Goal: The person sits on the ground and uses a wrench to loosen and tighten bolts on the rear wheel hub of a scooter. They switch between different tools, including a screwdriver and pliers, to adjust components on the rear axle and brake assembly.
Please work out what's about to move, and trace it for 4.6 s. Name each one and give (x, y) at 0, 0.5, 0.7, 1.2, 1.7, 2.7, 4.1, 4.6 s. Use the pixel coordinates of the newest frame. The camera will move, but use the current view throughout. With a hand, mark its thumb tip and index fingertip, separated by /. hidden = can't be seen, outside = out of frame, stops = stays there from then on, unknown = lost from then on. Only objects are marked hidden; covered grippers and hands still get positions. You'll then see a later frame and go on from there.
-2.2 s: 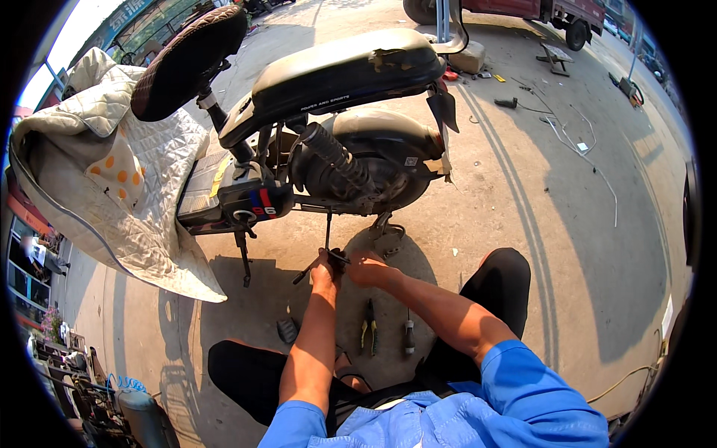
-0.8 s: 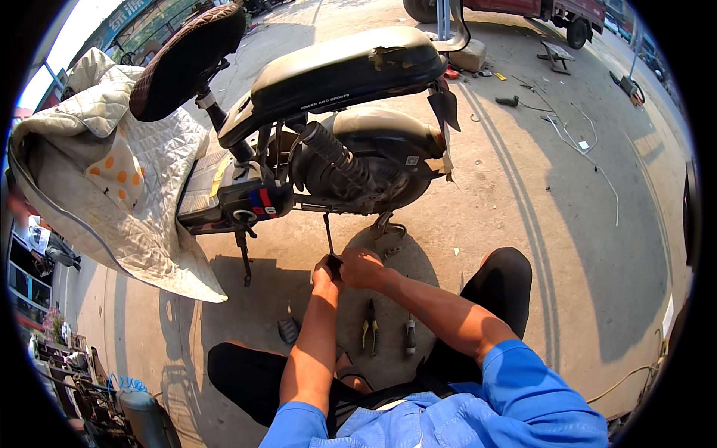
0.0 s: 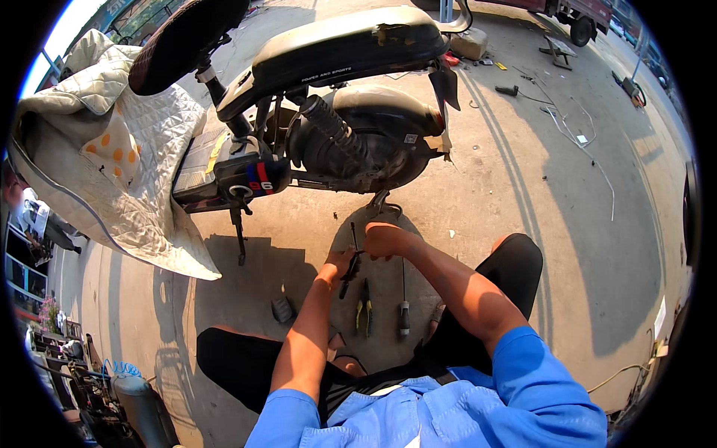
Y-shaped socket wrench: (355, 254) (357, 258) (359, 259) (358, 263) (360, 264) (377, 263) (406, 227) (428, 220)
left hand: (353, 246)/(358, 261) (358, 250)/(358, 264) (361, 249)/(358, 262) (360, 250)/(356, 263) (360, 253)/(355, 267) (370, 260)/(371, 266) (369, 246)/(374, 245) (363, 244)/(367, 246)
right hand: (367, 251)/(376, 256) (381, 263)/(391, 269) (384, 269)/(395, 273) (380, 274)/(396, 273) (377, 274)/(389, 267) (381, 273)/(393, 269) (398, 221)/(396, 225) (421, 210)/(419, 216)

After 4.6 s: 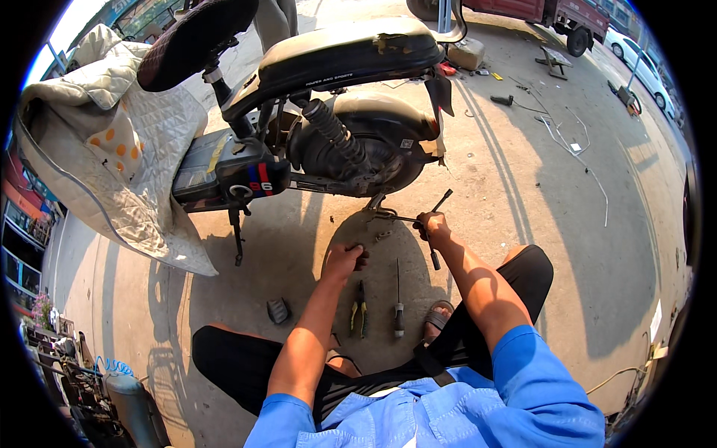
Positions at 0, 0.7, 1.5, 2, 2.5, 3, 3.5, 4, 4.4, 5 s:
Y-shaped socket wrench: (423, 223) (416, 241) (427, 259) (414, 259) stops
yellow-handled pliers: (358, 308) (358, 308) (360, 309) (371, 296) (364, 246) (371, 242) (364, 232) (366, 221) (356, 225) (357, 218)
left hand: (360, 246)/(364, 248) (329, 238)/(333, 239) (354, 317)/(351, 311) (372, 299)/(363, 300) (360, 257)/(354, 264) (308, 235)/(296, 231) (296, 241)/(286, 239) (297, 244)/(286, 236) stops
right hand: (417, 215)/(415, 220) (415, 237)/(415, 245) (427, 253)/(428, 252) (396, 270)/(407, 269) (377, 246)/(374, 255) (372, 231)/(377, 236) (365, 219)/(365, 220) (363, 209)/(365, 207) (353, 231)/(357, 227) (358, 213)/(357, 213)

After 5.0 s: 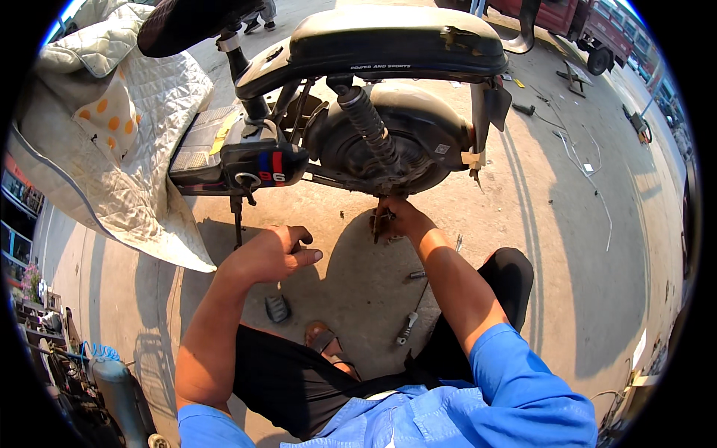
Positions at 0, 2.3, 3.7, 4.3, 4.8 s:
left hand: (317, 256)/(302, 244) (315, 253)/(301, 241) (375, 231)/(364, 235) (380, 205)/(375, 214) (383, 195)/(384, 202)
right hand: (375, 213)/(374, 213) (387, 208)/(385, 209) (425, 246)/(426, 244) stops

